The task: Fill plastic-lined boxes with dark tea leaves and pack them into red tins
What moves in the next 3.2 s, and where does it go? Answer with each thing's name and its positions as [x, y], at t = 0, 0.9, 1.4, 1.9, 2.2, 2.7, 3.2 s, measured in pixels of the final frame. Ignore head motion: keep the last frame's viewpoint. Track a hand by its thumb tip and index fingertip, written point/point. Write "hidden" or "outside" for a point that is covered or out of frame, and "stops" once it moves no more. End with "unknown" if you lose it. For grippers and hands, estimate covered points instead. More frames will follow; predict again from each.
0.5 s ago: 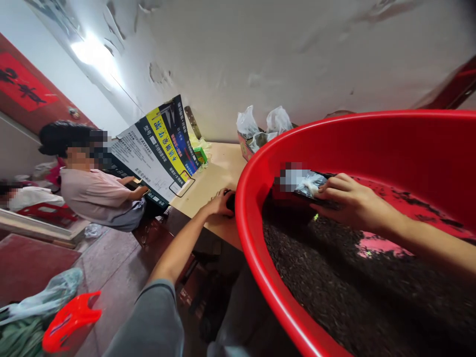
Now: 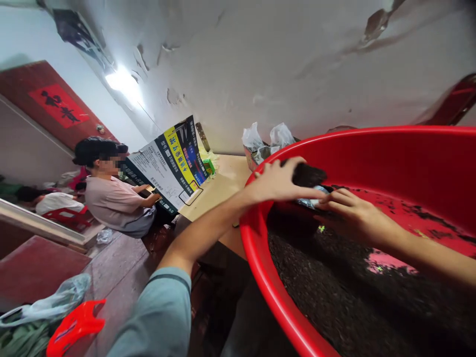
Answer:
red tea tin with yellow label: [301, 210] [299, 205] [312, 210] [308, 210] [312, 215] [342, 207] [331, 263]
black tin lid: [309, 176] [304, 188] [315, 193] [309, 188] [318, 196] [320, 205] [248, 270]
left hand: [328, 196]/[307, 164] [304, 179]/[294, 178] [321, 195]/[322, 181] [314, 195]/[317, 186] [311, 219]/[328, 184] [296, 219]/[332, 170] [253, 256]/[244, 237]
right hand: [319, 212]/[315, 212] [303, 195]/[317, 178] [317, 197]/[318, 178] [301, 191]/[308, 164] [321, 211]/[338, 174] [391, 195]/[391, 171] outside/[361, 189]

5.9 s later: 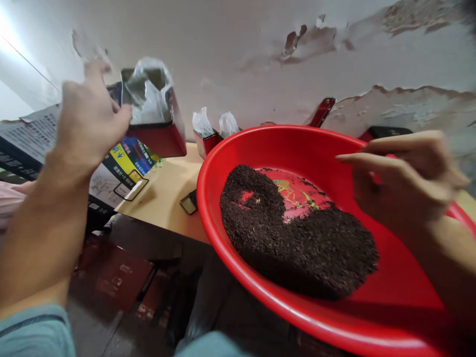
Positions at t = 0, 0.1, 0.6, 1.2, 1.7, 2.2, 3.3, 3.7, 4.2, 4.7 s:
open red tea tin: [156, 117] [184, 107] [251, 189] [250, 192] [251, 192] [251, 192] [249, 192] [249, 190] stops
clear plastic liner bag: [151, 91] [182, 83] [255, 176] [252, 176] [256, 171] [255, 167] [254, 169] [251, 175] [250, 181] [249, 183]
left hand: [125, 109]/[105, 66] [156, 96]/[144, 77] [245, 167]/[247, 166] [235, 176]/[243, 178] [234, 166]/[241, 167] [227, 165]/[239, 153] [227, 171]/[238, 160] [232, 184]/[243, 169] [237, 190]/[241, 184] unknown
right hand: [349, 166]/[329, 160] [320, 180]/[298, 184] [304, 189]/[292, 191] [271, 175]/[262, 175] [280, 173]/[273, 168] [279, 174]/[273, 169] unknown

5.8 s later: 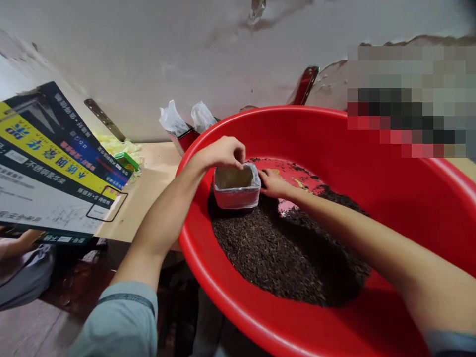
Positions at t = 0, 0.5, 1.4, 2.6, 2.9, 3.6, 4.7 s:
open red tea tin: [237, 187] [222, 107] [237, 135] [234, 138] [235, 139] [239, 168] [241, 186]
clear plastic liner bag: [237, 183] [222, 105] [241, 131] [237, 134] [239, 136] [241, 163] [246, 181]
left hand: [238, 175]/[244, 171] [199, 112]/[205, 106] [221, 131]/[227, 125] [221, 134]/[227, 129] [223, 136]/[231, 129] [231, 152]/[241, 148] [246, 171]/[249, 166]
right hand: [255, 189]/[254, 171] [252, 162]/[252, 159] [234, 215]/[226, 223] [204, 213]/[222, 221] [241, 212]/[242, 222] [241, 198]/[235, 206] [238, 258]/[228, 241]

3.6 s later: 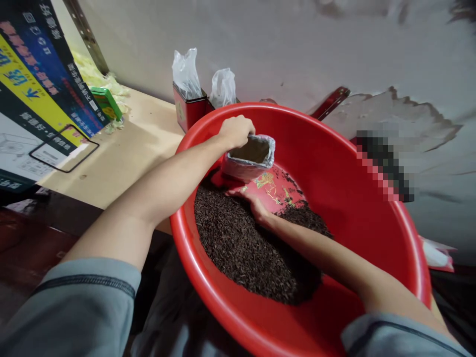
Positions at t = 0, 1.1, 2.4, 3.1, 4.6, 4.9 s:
open red tea tin: [249, 159] [248, 178] stops
clear plastic liner bag: [251, 155] [252, 175] stops
handful of dark tea leaves: hidden hidden [259, 154] hidden [231, 246] [253, 225]
left hand: [242, 138]/[253, 137] [253, 164]/[254, 160] [248, 133]/[237, 142] [246, 136]/[239, 141] stops
right hand: [238, 190]/[227, 196] [220, 247]/[214, 229] [245, 159]/[245, 153] [261, 228]/[250, 196] [233, 263]/[214, 240] [243, 247]/[234, 219]

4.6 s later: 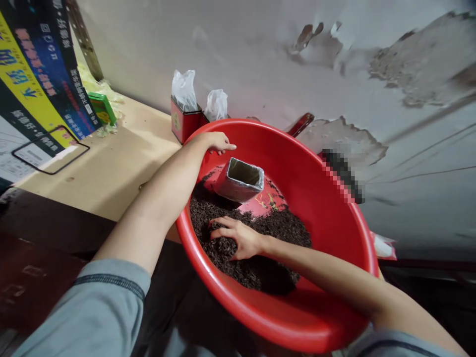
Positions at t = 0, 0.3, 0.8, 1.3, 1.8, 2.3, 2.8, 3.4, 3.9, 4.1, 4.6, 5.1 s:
handful of dark tea leaves: [225, 245] [247, 220] [254, 158] [253, 154] hidden hidden hidden [235, 241] [266, 168] [253, 163] [253, 164] [247, 165]
left hand: [234, 150]/[229, 151] [236, 148]/[230, 151] [236, 148]/[230, 151] [236, 148]/[229, 151] [236, 149]/[230, 152] [234, 151]/[230, 152] [235, 151]/[230, 150] [235, 152]/[230, 151] [234, 152]/[229, 152] [237, 154]/[235, 155] [235, 164]/[237, 162] [235, 163]/[236, 161]
right hand: [227, 262]/[209, 240] [239, 241]/[231, 216] [252, 174]/[241, 155] [250, 170]/[240, 156] [271, 243]/[246, 210] [261, 290]/[223, 239] [247, 262]/[224, 231] [241, 252]/[225, 233] [254, 188]/[248, 167] [246, 178]/[241, 161] [242, 174]/[240, 165] [239, 173]/[234, 157]

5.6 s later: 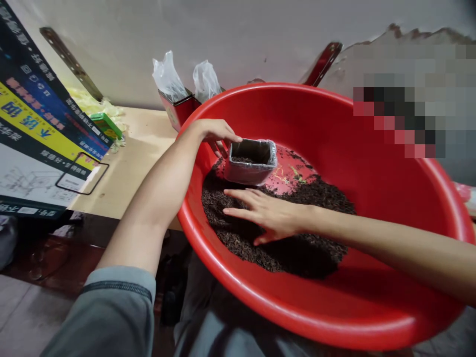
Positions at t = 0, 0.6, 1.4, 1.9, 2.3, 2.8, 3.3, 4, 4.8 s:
handful of dark tea leaves: hidden hidden [243, 239] [265, 132] [263, 132] hidden hidden hidden [276, 170]
left hand: [242, 144]/[237, 147] [240, 148]/[240, 148] [233, 148]/[237, 151] [237, 149]/[237, 150] [232, 146]/[236, 149] [252, 160]/[256, 160] [246, 163]/[249, 166] [251, 161]/[253, 159] [245, 128]/[251, 134]
right hand: [256, 238]/[222, 209] [257, 260]/[217, 223] [249, 244]/[227, 229] [253, 160]/[244, 129] [251, 150]/[245, 130] [263, 220]/[257, 193] [274, 273]/[241, 226] [273, 266]/[243, 230] [269, 190]/[257, 173]

